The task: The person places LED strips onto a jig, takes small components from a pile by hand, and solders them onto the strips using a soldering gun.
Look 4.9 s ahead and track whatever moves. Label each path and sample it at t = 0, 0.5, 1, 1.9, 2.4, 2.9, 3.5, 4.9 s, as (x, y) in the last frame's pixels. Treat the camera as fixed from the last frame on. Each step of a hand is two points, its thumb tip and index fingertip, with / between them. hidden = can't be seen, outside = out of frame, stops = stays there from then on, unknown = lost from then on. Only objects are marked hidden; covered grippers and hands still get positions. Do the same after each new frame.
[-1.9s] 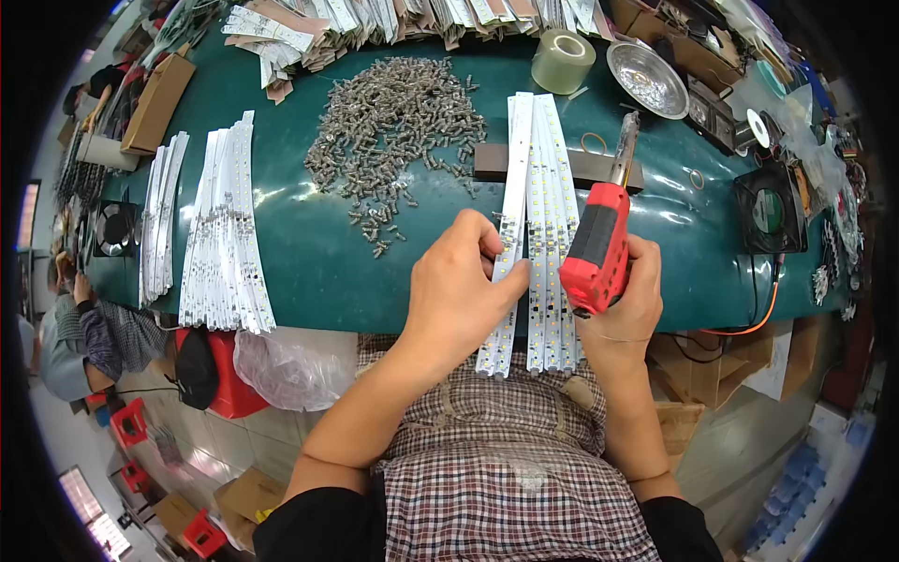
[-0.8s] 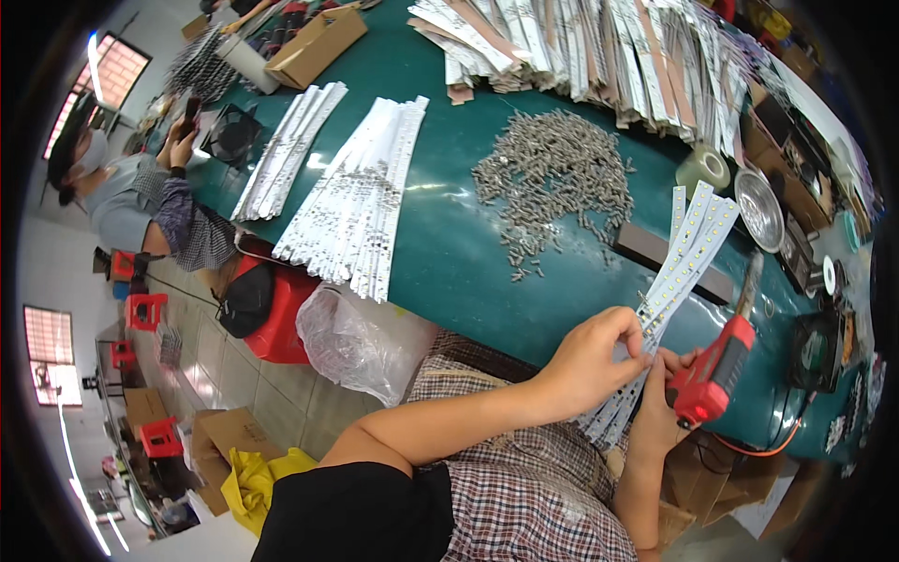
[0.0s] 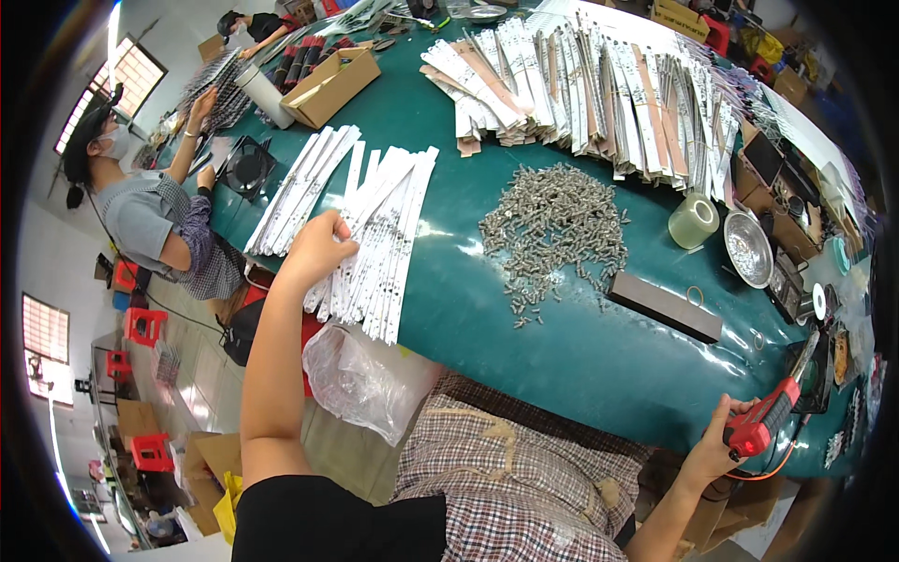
red soldering gun: (766, 416) (730, 404) (715, 396) (713, 384) (721, 390) hidden (767, 361) (739, 374)
bunch of white LED strips: (362, 228) (381, 233) stops
bundle of white and copper-backed LED strips: (472, 84) (472, 84) (469, 88) (403, 39) outside (773, 284) (722, 384) (713, 377)
left hand: (350, 248)/(339, 239) (444, 99)/(453, 92) (473, 100)/(502, 91) (404, 42)/(408, 23) outside (781, 219)/(762, 198) (707, 352)/(693, 335) (715, 199)/(708, 189)
right hand: (728, 401)/(750, 398) (719, 393)/(736, 394) (705, 391)/(727, 390) (704, 395)/(721, 386) (709, 395)/(728, 390) (807, 391)/(859, 364) (731, 389)/(772, 371) (705, 400)/(755, 379)

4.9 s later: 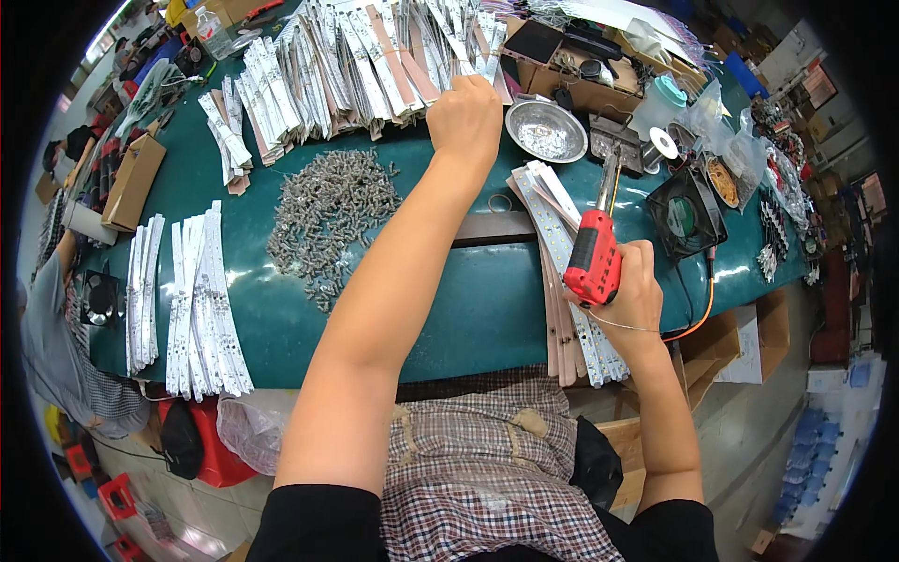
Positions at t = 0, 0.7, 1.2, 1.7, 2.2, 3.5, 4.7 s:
red soldering gun: (594, 253) (635, 233) (648, 236) (839, 364) (845, 415) (590, 306) (589, 315)
bundle of white and copper-backed LED strips: (566, 270) (570, 271) (585, 279) (561, 262) stops
white LED strip: hidden hidden hidden (796, 326) (801, 400) (500, 288) (489, 300)
small gray capacitor: hidden hidden hidden hidden (408, 256) (470, 314) (485, 329)
left hand: (488, 106)/(473, 101) (458, 243)/(453, 235) (570, 328)/(549, 275) (527, 309)/(525, 282) (395, 262)/(400, 252) (455, 312)/(456, 305) (478, 322)/(480, 317)
right hand: (572, 294)/(615, 250) (614, 262)/(639, 236) (645, 262)/(661, 238) (813, 337)/(828, 325) (816, 398)/(827, 386) (511, 336)/(545, 304) (506, 348)/(537, 315)

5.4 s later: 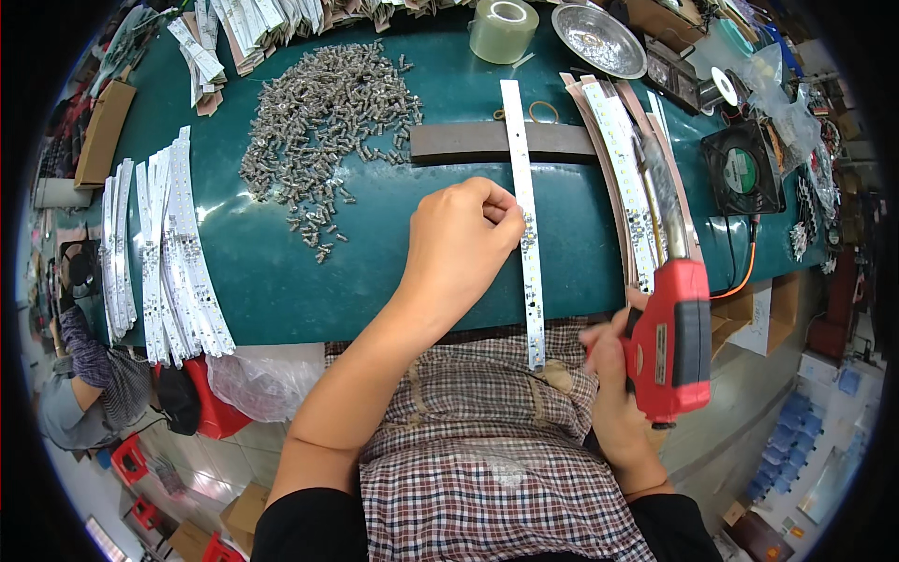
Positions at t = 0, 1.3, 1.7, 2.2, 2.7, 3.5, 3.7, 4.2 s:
red soldering gun: (671, 332) (632, 356) (632, 357) (629, 355) (633, 355) (632, 357) (633, 357) (765, 341)
left hand: (514, 212)/(504, 210) (511, 214)/(524, 198) (509, 213)/(522, 196) (509, 216)/(521, 201) (510, 217)/(520, 206) (509, 214)/(523, 198) stops
right hand: (599, 340)/(623, 292) (576, 376)/(578, 364) (571, 379)/(568, 363) (573, 370)/(582, 372) (577, 372)/(581, 370) (578, 372)/(583, 372) (576, 374)/(583, 373) (704, 328)/(735, 315)

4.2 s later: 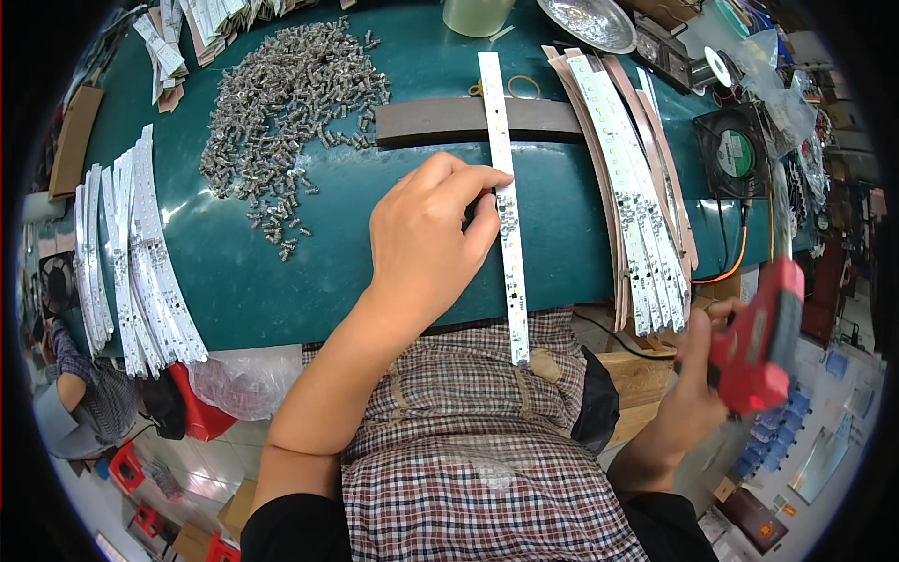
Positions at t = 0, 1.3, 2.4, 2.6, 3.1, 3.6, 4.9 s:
red soldering gun: (760, 334) (675, 349) (653, 346) (674, 348) (694, 226) (732, 226) (732, 302)
white LED strip: (507, 208) (531, 202) stops
white LED strip: hidden hidden hidden hidden hidden (681, 186) (603, 230)
small gray capacitor: (494, 194) (516, 190) stops
left hand: (484, 199)/(500, 180) (508, 195)/(522, 166) (508, 196)/(516, 177) (508, 191)/(520, 169) (504, 194)/(518, 171) (386, 161)/(390, 138) (561, 266)/(566, 251)
right hand: (696, 319)/(729, 306) (613, 370)/(631, 338) (588, 359)/(597, 353) (609, 361)/(617, 344) (654, 242)/(702, 218) (671, 231)/(711, 216) (632, 322)/(678, 275)

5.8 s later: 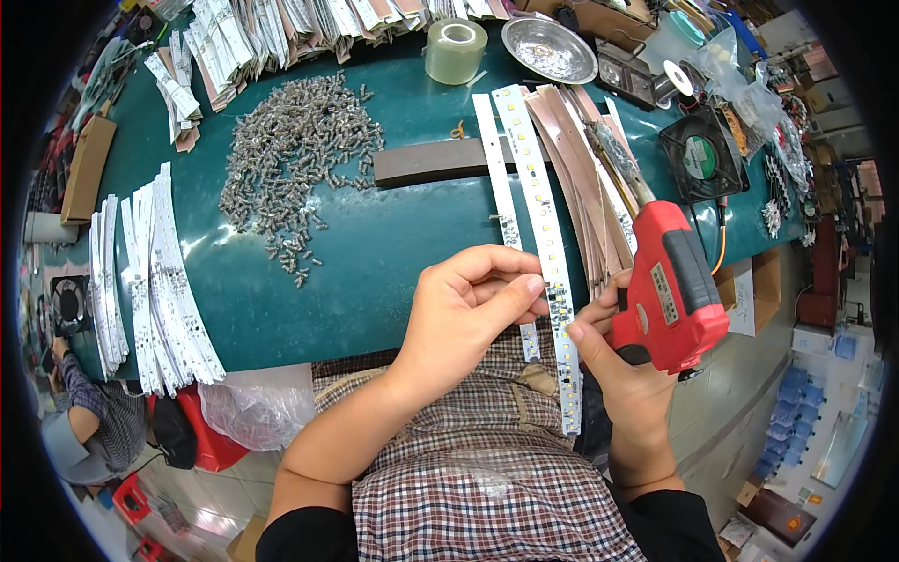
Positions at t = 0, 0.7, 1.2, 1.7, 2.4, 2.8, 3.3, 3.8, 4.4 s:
red soldering gun: (670, 284) (707, 361) (617, 373) (589, 348) (587, 346) (587, 344) (659, 365) (694, 295) (713, 269)
white LED strip: (551, 253) (455, 229) (458, 232) (462, 233) (462, 233) (462, 233) (462, 233) (474, 235) (472, 232)
small gray capacitor: (544, 288) (445, 226) hidden hidden hidden hidden (459, 225) stops
left hand: (532, 279)/(537, 269) (440, 220)/(437, 221) (437, 221)/(429, 210) (439, 227)/(451, 209) unknown
right hand: (575, 327)/(608, 273) (629, 376)/(659, 338) (549, 404)/(557, 392) (534, 376)/(535, 368) (531, 372)/(536, 364) (529, 371)/(535, 365) (586, 382)/(596, 346) (630, 306)/(678, 280) (656, 279)/(700, 258)

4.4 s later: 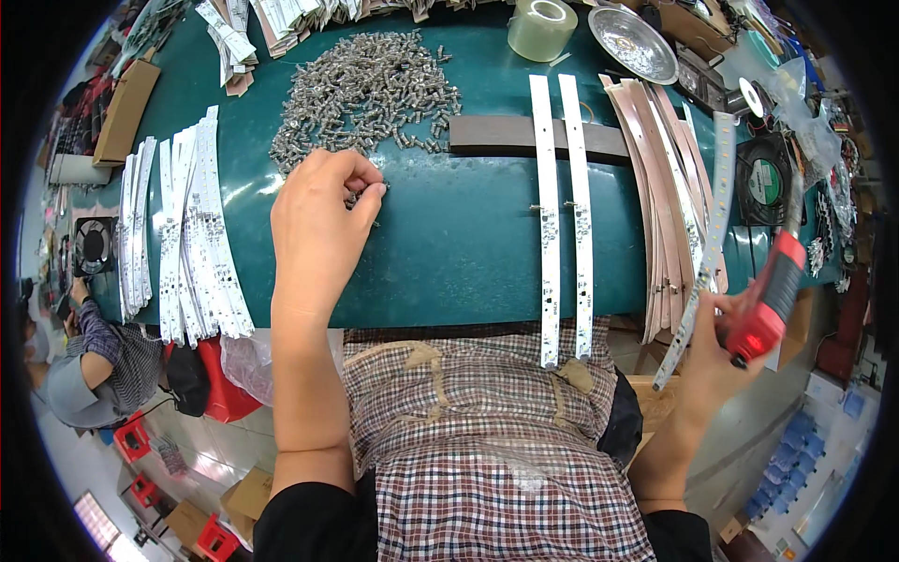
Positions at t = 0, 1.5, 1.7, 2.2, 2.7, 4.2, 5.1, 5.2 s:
red soldering gun: (766, 298) (695, 272) (694, 273) (691, 277) (686, 272) (629, 340) stops
white LED strip: (711, 253) (594, 242) (594, 242) (585, 248) (579, 247) (505, 214) stops
small gray capacitor: (384, 185) (576, 275) (576, 273) (573, 270) (569, 269) hidden hidden hidden
left hand: (373, 187)/(365, 182) (566, 263)/(572, 257) (567, 261)/(572, 264) (569, 258)/(563, 261) (563, 254)/(563, 249) (487, 203)/(496, 190) stops
right hand: (712, 296)/(755, 284) (599, 307)/(642, 257) (596, 307)/(639, 259) (590, 307)/(635, 257) (587, 303)/(631, 255) (568, 367)/(572, 349) stops

